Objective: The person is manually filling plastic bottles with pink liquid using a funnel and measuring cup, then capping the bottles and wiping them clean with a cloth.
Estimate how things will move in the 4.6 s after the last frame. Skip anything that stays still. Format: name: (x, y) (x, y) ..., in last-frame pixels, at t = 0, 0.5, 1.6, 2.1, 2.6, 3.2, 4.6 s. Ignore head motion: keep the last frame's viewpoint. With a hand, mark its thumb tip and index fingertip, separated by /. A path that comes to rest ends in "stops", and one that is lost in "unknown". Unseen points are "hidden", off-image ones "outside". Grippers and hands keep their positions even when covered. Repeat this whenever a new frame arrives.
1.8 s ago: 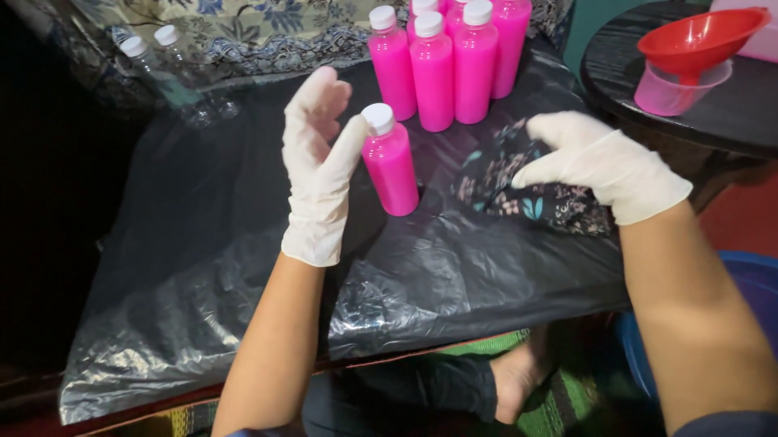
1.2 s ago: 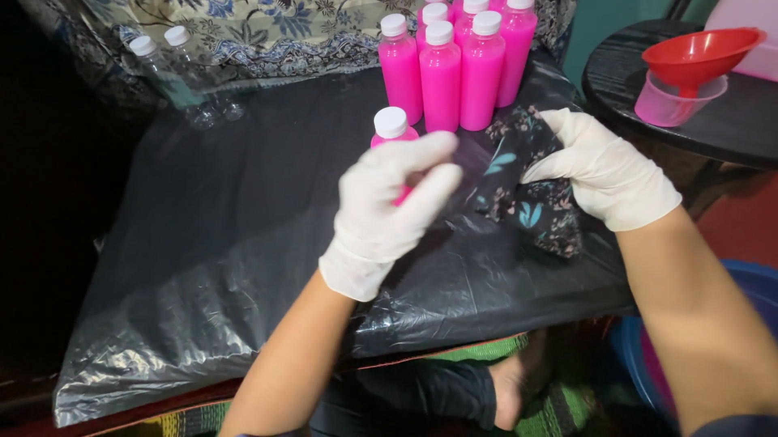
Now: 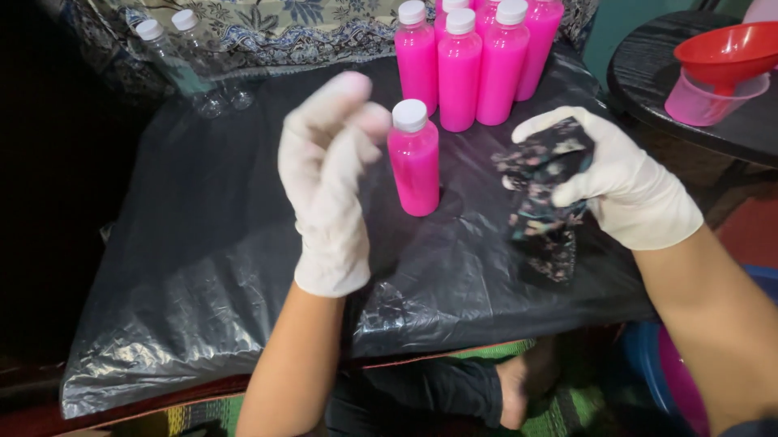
pink-filled bottle with white cap: (415, 161) (415, 161) hidden hidden (411, 164) (416, 180) (395, 166)
black floral cloth: (547, 188) (573, 186) (549, 202) (505, 199) (495, 207) (504, 209) (469, 208)
left hand: (372, 130)/(362, 92) (361, 120)/(338, 76) unknown
right hand: (555, 205)/(519, 141) (607, 214)/(568, 150) (539, 191)/(520, 169) (470, 176)/(460, 155) (461, 185)/(455, 181) (466, 188)/(450, 172) (437, 182)/(435, 167)

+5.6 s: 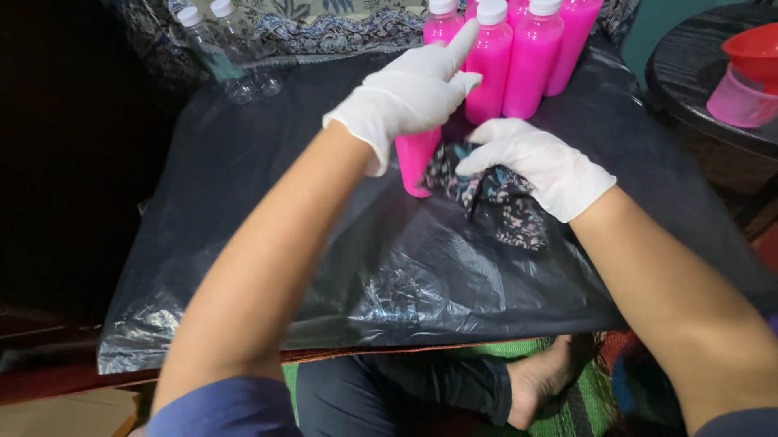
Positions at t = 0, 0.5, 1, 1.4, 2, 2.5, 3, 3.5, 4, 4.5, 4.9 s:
pink-filled bottle with white cap: (417, 152) (420, 152) (426, 149) (429, 146) (426, 148) (427, 156) (367, 131) (342, 154) (347, 153) (350, 152) (355, 152)
black floral cloth: (489, 194) (492, 164) (505, 189) (496, 198) (502, 203) (502, 199) (535, 175) (526, 204) (517, 232) (574, 206) (623, 184)
left hand: (476, 73)/(485, 14) (490, 55)/(473, 8) (494, 93)/(515, 43) (460, 81)/outside (463, 65)/(487, 18) (470, 77)/(479, 25) (331, 25)/outside (303, 61)/outside (309, 54)/outside (305, 66)/outside (314, 67)/outside
right hand: (459, 167)/(459, 152) (472, 138)/(462, 134) (474, 169)/(469, 160) (464, 178)/(465, 156) (469, 177)/(473, 163) (469, 166)/(473, 154) (505, 139)/(498, 128) (420, 151)/(409, 151) (477, 206)/(453, 203) (407, 236)/(414, 234) (603, 182)/(585, 164)

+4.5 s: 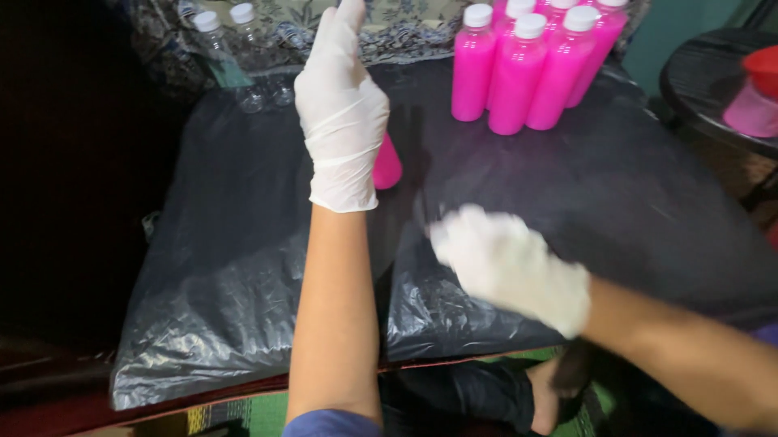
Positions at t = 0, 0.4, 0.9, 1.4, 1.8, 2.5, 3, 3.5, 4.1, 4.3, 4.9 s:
pink-filled bottle with white cap: (387, 163) (394, 162) (337, 188) (93, 284) (117, 320) (59, 353) (3, 382) outside outside outside (249, 270)
black floral cloth: (606, 212) (651, 189) (417, 252) (374, 217) (410, 166) (379, 192) (314, 175) (254, 160) (233, 319) (369, 152) (485, 181)
left hand: (343, 76)/outside (354, 77)/outside (282, 87)/(289, 25) outside (31, 233)/outside outside outside outside outside outside (213, 174)/(223, 70)
right hand: (443, 247)/(448, 244) (633, 188)/(609, 171) (432, 245)/(412, 239) (387, 222)/(372, 218) (418, 176)/(402, 166) (332, 172)/(314, 165) (252, 227)/(248, 231) (266, 164)/(260, 162) (246, 311)/(224, 320) (385, 156)/(370, 149) (491, 188)/(464, 180)

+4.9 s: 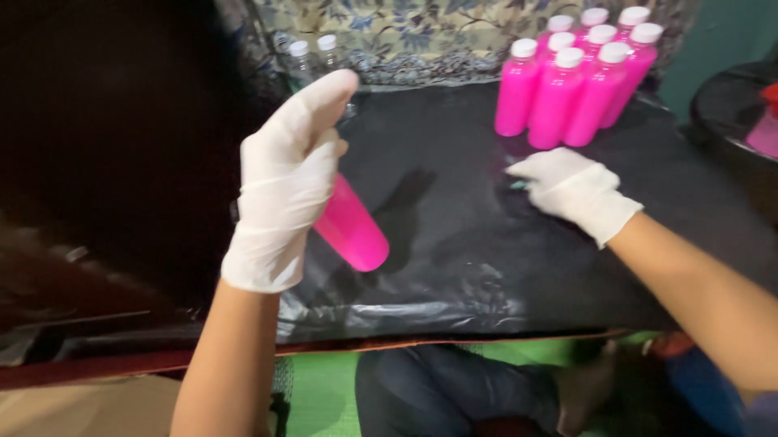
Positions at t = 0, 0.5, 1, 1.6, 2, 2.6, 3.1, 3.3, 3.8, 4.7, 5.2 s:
pink-filled bottle with white cap: (345, 221) (500, 151) (518, 128) (529, 114) (525, 116) (531, 108) (515, 99) (471, 52) (492, 43) (547, 33) (547, 33)
pink-filled bottle with white cap: (517, 91) (517, 91) (517, 91) (517, 91) (517, 91) (517, 91) (517, 91) (517, 91) (517, 91) (517, 91) (502, 84)
black floral cloth: (520, 185) (615, 168) (581, 187) (581, 188) (589, 184) (587, 186) (580, 187) stops
left hand: (329, 149)/(349, 79) (538, 83)/(555, 25) (559, 57)/(575, 14) (529, 104)/(499, 67) (534, 134)/(525, 116) (535, 124)/(528, 108) (522, 122)/(498, 108) (477, 77)/(457, 64) (495, 77)/(487, 56) (510, 102)/(506, 70) (511, 97)/(496, 83)
right hand: (526, 191)/(501, 184) (624, 176)/(596, 162) (609, 180)/(567, 181) (608, 180)/(569, 180) (618, 179)/(578, 175) (612, 182)/(576, 179) (596, 186)/(576, 181) (593, 186)/(571, 183) (592, 194)/(572, 186) (593, 192)/(571, 186) (596, 186)/(574, 185)

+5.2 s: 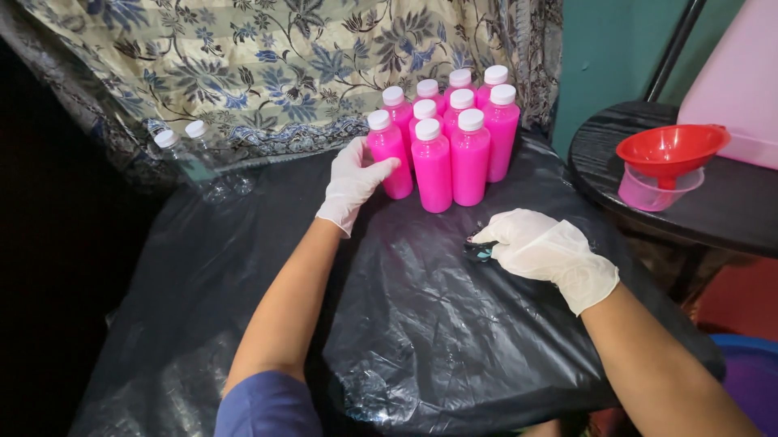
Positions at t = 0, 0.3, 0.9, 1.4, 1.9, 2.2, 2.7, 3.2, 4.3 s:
pink-filled bottle with white cap: (388, 152) (387, 150) (370, 141) stops
pink-filled bottle with white cap: (432, 168) (432, 168) (432, 168) (433, 161) (401, 152) (402, 150) (388, 169) stops
black floral cloth: (483, 252) (482, 252) (481, 252) (481, 251) (478, 250) (478, 251) (526, 238) (496, 233) (490, 223)
left hand: (403, 162)/(387, 148) (405, 160)/(386, 146) (375, 138)/(348, 122) (453, 180)/(429, 164) (413, 165)/(389, 159) (417, 162)/(390, 144) (409, 182)/(392, 168) (489, 229)/(466, 189) (458, 239)/(471, 249)
right hand: (497, 247)/(479, 245) (498, 247)/(479, 244) (496, 249)/(478, 244) (494, 245)/(476, 244) (501, 241)/(473, 245) (496, 245)/(471, 241) (485, 211)/(489, 186) (491, 204)/(478, 177) (483, 220)/(495, 181)

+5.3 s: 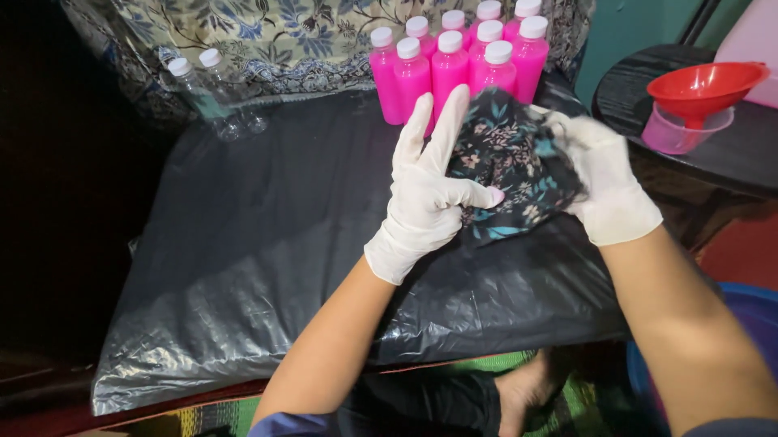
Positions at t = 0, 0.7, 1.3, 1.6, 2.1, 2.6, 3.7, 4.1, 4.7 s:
black floral cloth: (511, 168) (504, 150) (493, 156) (471, 149) (549, 170) (558, 189) (576, 202) (587, 200) (594, 192)
red plastic funnel: (703, 90) (703, 90) (703, 90) (703, 90) (703, 90) (703, 90) (703, 90) (703, 90) outside
clear plastic measuring cup: (681, 131) (681, 131) (681, 131) (681, 131) (681, 131) (681, 131) (681, 131) (681, 131) (738, 118)
left hand: (498, 189)/(505, 183) (442, 147)/(463, 124) (453, 164)/(461, 143) (442, 151)/(445, 125) (511, 231)/(512, 170) (460, 212)/(504, 214) (535, 164)/(518, 160) (554, 151)/(530, 151) (587, 260)/(592, 202)
right hand: (555, 131)/(559, 138) (531, 176)/(528, 76) (557, 155)/(520, 88) (517, 192)/(498, 144) (574, 133)/(614, 62) (581, 141)/(578, 130) (740, 142)/outside (685, 148)/outside (732, 120)/outside

